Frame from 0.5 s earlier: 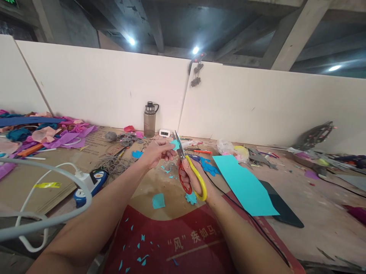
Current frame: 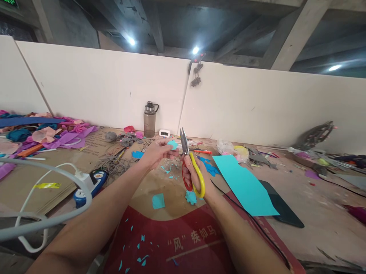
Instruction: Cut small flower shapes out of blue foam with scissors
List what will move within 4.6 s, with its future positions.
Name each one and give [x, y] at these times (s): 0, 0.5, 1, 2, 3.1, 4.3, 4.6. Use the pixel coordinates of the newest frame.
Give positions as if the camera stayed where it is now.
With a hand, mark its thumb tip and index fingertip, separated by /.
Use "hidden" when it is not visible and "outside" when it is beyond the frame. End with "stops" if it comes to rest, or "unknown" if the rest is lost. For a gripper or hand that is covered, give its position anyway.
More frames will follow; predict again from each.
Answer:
scissors with red and yellow handles: [188, 158] [200, 153] [188, 159] [182, 163] [183, 162] [187, 160] [184, 161]
small turquoise foam flower piece: [173, 145] [179, 152] [171, 143] [170, 144] [173, 144] [174, 145] [169, 139]
left hand: [178, 147]/[172, 147] [180, 155]/[174, 153] [175, 145]/[168, 146] [173, 146]/[168, 147] [175, 144]/[169, 146] [179, 146]/[171, 147] [174, 142]/[166, 143]
right hand: [183, 154]/[183, 163] [186, 152]/[190, 150] [177, 157]/[180, 160] [175, 162]/[178, 169] [176, 159]/[180, 168] [184, 155]/[180, 163] [176, 158]/[180, 167]

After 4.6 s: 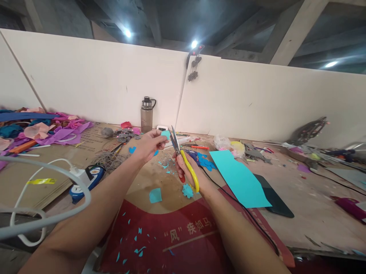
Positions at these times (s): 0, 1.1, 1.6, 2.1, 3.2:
small turquoise foam flower piece: [166, 135] [166, 141] [166, 141] [167, 141] [173, 142]
left hand: [170, 138]/[162, 138] [168, 144]/[164, 144] [168, 145]/[163, 144] [172, 140]/[164, 142] [178, 145]/[171, 147]

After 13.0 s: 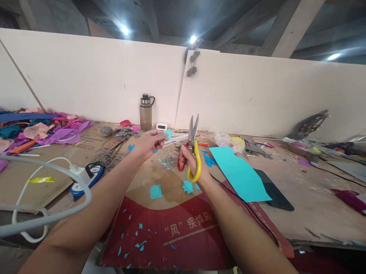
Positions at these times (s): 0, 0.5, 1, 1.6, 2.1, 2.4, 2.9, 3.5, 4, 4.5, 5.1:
scissors with red and yellow handles: [192, 146] [197, 144] [190, 143] [185, 148] [179, 151] [180, 151] [179, 151] [179, 152] [180, 151] [181, 150] [197, 145]
small turquoise foam flower piece: [168, 134] [181, 144] [179, 147] [167, 132] [169, 133] [170, 134] [170, 134] [169, 135] [170, 135] [172, 136] [177, 140]
left hand: [172, 135]/[164, 136] [184, 148]/[175, 148] [179, 143]/[175, 149] [167, 135]/[163, 136] [170, 136]/[163, 138] [171, 136]/[165, 140] [174, 136]/[166, 139] [171, 134]/[165, 138] [173, 134]/[167, 139] [177, 137]/[168, 141] [178, 140]/[173, 141]
right hand: [180, 144]/[183, 145] [179, 147]/[190, 139] [178, 148]/[182, 136] [174, 150]/[178, 150] [173, 150]/[173, 156] [175, 150]/[174, 156] [175, 150]/[175, 156] [172, 150]/[174, 156] [176, 149]/[177, 156] [177, 148]/[177, 155] [188, 138]/[188, 142]

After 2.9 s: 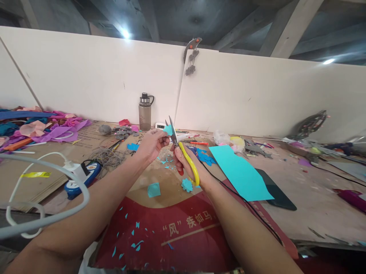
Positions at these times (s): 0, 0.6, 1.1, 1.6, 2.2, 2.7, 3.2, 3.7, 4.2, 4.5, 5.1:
scissors with red and yellow handles: [178, 148] [177, 148] [179, 147] [180, 146] [196, 141] [199, 141] [180, 147] [177, 150] [177, 150] [176, 150] [190, 143]
small turquoise foam flower piece: [168, 130] [168, 132] [169, 131] [171, 133] [175, 137] [183, 142] [167, 135] [165, 135] [164, 136] [163, 136] [169, 136]
left hand: [173, 132]/[165, 135] [170, 130]/[164, 134] [172, 130]/[165, 135] [176, 133]/[167, 137] [177, 137]/[172, 138] [180, 139]/[178, 146] [169, 134]/[162, 137] [166, 136]/[159, 137] [166, 135]/[160, 136] [166, 135]/[160, 136] [174, 135]/[166, 138]
right hand: [174, 145]/[173, 153] [171, 146]/[172, 153] [175, 144]/[176, 153] [175, 143]/[175, 152] [187, 134]/[187, 139] [180, 142]/[190, 137] [173, 146]/[176, 152] [171, 149]/[174, 156] [168, 151]/[176, 156] [167, 153]/[175, 156] [178, 140]/[182, 143]

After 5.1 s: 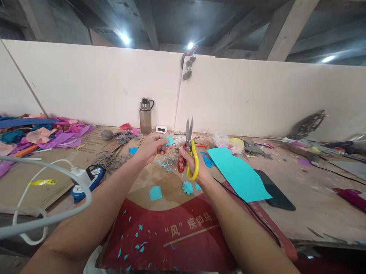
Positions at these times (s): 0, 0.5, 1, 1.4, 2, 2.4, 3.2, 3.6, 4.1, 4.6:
scissors with red and yellow handles: [189, 147] [197, 146] [195, 146] [194, 146] [189, 148] [190, 148] [180, 153] [174, 155] [182, 151] [185, 151]
small turquoise foam flower piece: [169, 141] [179, 149] [178, 149] [176, 152] [173, 155] [174, 158] [166, 144] [162, 143] [164, 143] [173, 155]
left hand: [174, 140]/[167, 142] [176, 137]/[177, 146] [176, 137]/[177, 153] [177, 146]/[172, 154] [172, 144]/[170, 153] [176, 157]/[170, 157] [168, 147]/[163, 149] [162, 147]/[159, 147] [167, 146]/[164, 140] [176, 158]/[174, 151]
right hand: [178, 145]/[182, 147] [181, 146]/[188, 142] unknown

